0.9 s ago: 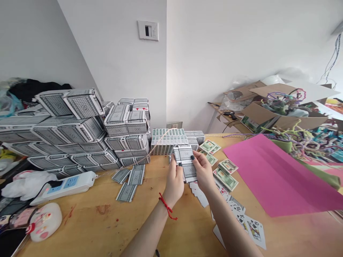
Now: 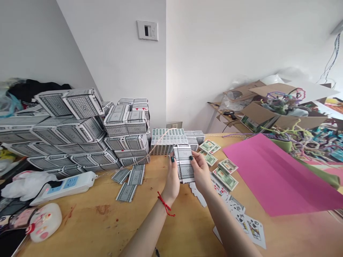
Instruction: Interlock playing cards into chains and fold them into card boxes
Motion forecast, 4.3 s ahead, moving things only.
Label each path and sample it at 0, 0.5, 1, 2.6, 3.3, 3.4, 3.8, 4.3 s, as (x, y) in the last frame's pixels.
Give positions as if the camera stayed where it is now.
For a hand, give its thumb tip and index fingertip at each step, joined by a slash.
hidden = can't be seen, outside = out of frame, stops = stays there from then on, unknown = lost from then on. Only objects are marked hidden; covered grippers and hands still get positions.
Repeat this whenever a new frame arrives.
L-shaped box of interlocked gray playing cards: (184, 163) (181, 166) (184, 164) (184, 157) (179, 161) (178, 160) (178, 171) (177, 169)
left hand: (174, 159)/(178, 151) (173, 159)/(168, 148) (172, 161)/(176, 158) (180, 169)/(175, 150) (165, 155)/(169, 150) (164, 154)/(169, 152) (170, 165)/(166, 155) (178, 174)/(180, 157)
right hand: (191, 157)/(189, 152) (187, 159)/(185, 149) (196, 156)/(194, 148) (218, 157)/(214, 137) (205, 155)/(196, 146) unknown

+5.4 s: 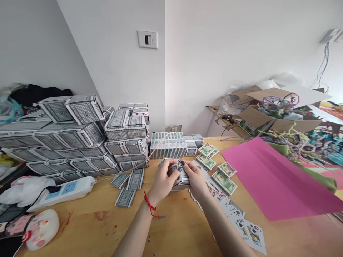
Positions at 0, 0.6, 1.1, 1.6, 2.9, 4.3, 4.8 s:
right hand: (183, 163)/(181, 164) (183, 164)/(180, 164) (184, 163)/(181, 165) (184, 164)/(182, 165) (181, 165)/(181, 168) (183, 165)/(180, 167) (187, 165)/(187, 176)

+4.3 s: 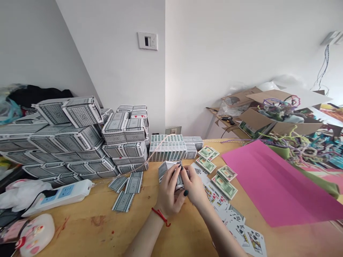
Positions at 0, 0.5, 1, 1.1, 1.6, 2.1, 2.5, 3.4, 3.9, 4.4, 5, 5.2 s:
L-shaped box of interlocked gray playing cards: (175, 176) (175, 176) (175, 177) (175, 177) (176, 175) (175, 180) (186, 197) (185, 202) (185, 202) (192, 191) (185, 187) (185, 185)
left hand: (184, 191)/(181, 169) (183, 190)/(183, 171) (185, 188)/(185, 169) (185, 188)/(185, 169) (186, 189)/(189, 169) (187, 182)/(186, 167) (191, 185)/(193, 171) (190, 180)/(194, 175) (188, 180)/(192, 176) (186, 206)/(184, 168) (177, 186)/(177, 171) (174, 176)/(176, 168)
right hand: (183, 169)/(180, 171) (187, 169)/(187, 180) (189, 170)/(188, 179) (189, 170)/(189, 179) (190, 167)/(187, 174) (187, 167)/(183, 166) (192, 164)/(187, 166) (189, 166)/(190, 174) (189, 166)/(189, 174) (203, 162)/(205, 173) (206, 158)/(194, 157) (202, 159)/(193, 155)

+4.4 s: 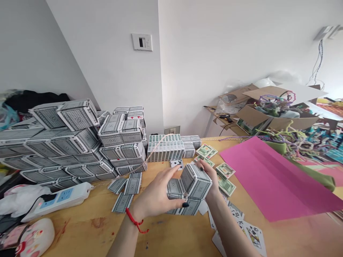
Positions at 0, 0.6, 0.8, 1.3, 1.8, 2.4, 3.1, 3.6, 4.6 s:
L-shaped box of interlocked gray playing cards: (190, 190) (183, 186) (183, 184) (180, 199) (172, 200) (164, 197) (162, 199) (161, 199) (164, 201)
left hand: (184, 204)/(181, 167) (175, 185)/(175, 171) (171, 175)/(173, 168) (178, 176)/(181, 170) (173, 174)/(172, 176) (166, 168)/(162, 173) (165, 170)/(161, 173) (165, 170)/(163, 173) (171, 177)/(173, 171)
right hand: (200, 160)/(203, 171) (203, 157)/(191, 156) (199, 157)/(191, 154) (190, 163)/(180, 162) (187, 164)/(179, 162) (177, 187)/(174, 169) (178, 189)/(173, 172) (175, 189)/(174, 173) (178, 188)/(173, 173)

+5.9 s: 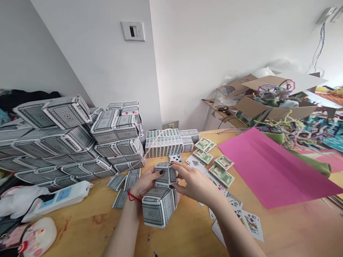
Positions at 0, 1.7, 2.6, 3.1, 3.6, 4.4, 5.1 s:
L-shaped box of interlocked gray playing cards: (161, 196) (154, 197) (154, 197) (155, 197) (154, 197) (155, 200) (157, 196)
left hand: (165, 172)/(168, 167) (159, 178)/(160, 160) (155, 183)/(160, 162) (155, 184)/(161, 163) (156, 184)/(161, 163) (160, 180)/(161, 163) (166, 183)/(167, 168)
right hand: (176, 184)/(170, 168) (162, 192)/(158, 175) (161, 193)/(158, 176) (162, 192)/(159, 174) (163, 192)/(159, 175) (163, 194)/(156, 177) (170, 177)/(170, 165)

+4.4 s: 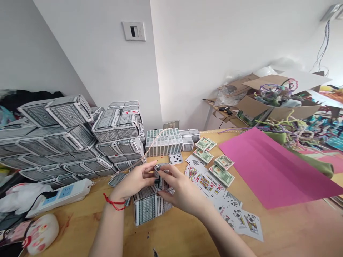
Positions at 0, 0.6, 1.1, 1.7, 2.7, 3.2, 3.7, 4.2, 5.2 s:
L-shaped box of interlocked gray playing cards: (154, 198) (156, 194) (161, 188) (167, 178) (170, 164) (167, 166) (171, 157) (172, 172) (166, 177)
left hand: (160, 178)/(160, 162) (165, 181)/(166, 167) (162, 172)/(162, 158) (160, 170)/(158, 156) (154, 158)/(151, 142) (154, 161)/(150, 144) (159, 161)/(150, 148) (162, 162)/(162, 155) (157, 162)/(158, 160)
right hand: (163, 192)/(155, 175) (169, 176)/(169, 164) (176, 167)/(176, 164) (184, 162)/(183, 152) (186, 156)/(183, 157) (184, 158)/(180, 160) (187, 158)/(184, 158) (195, 154)/(196, 143) (182, 161)/(180, 154)

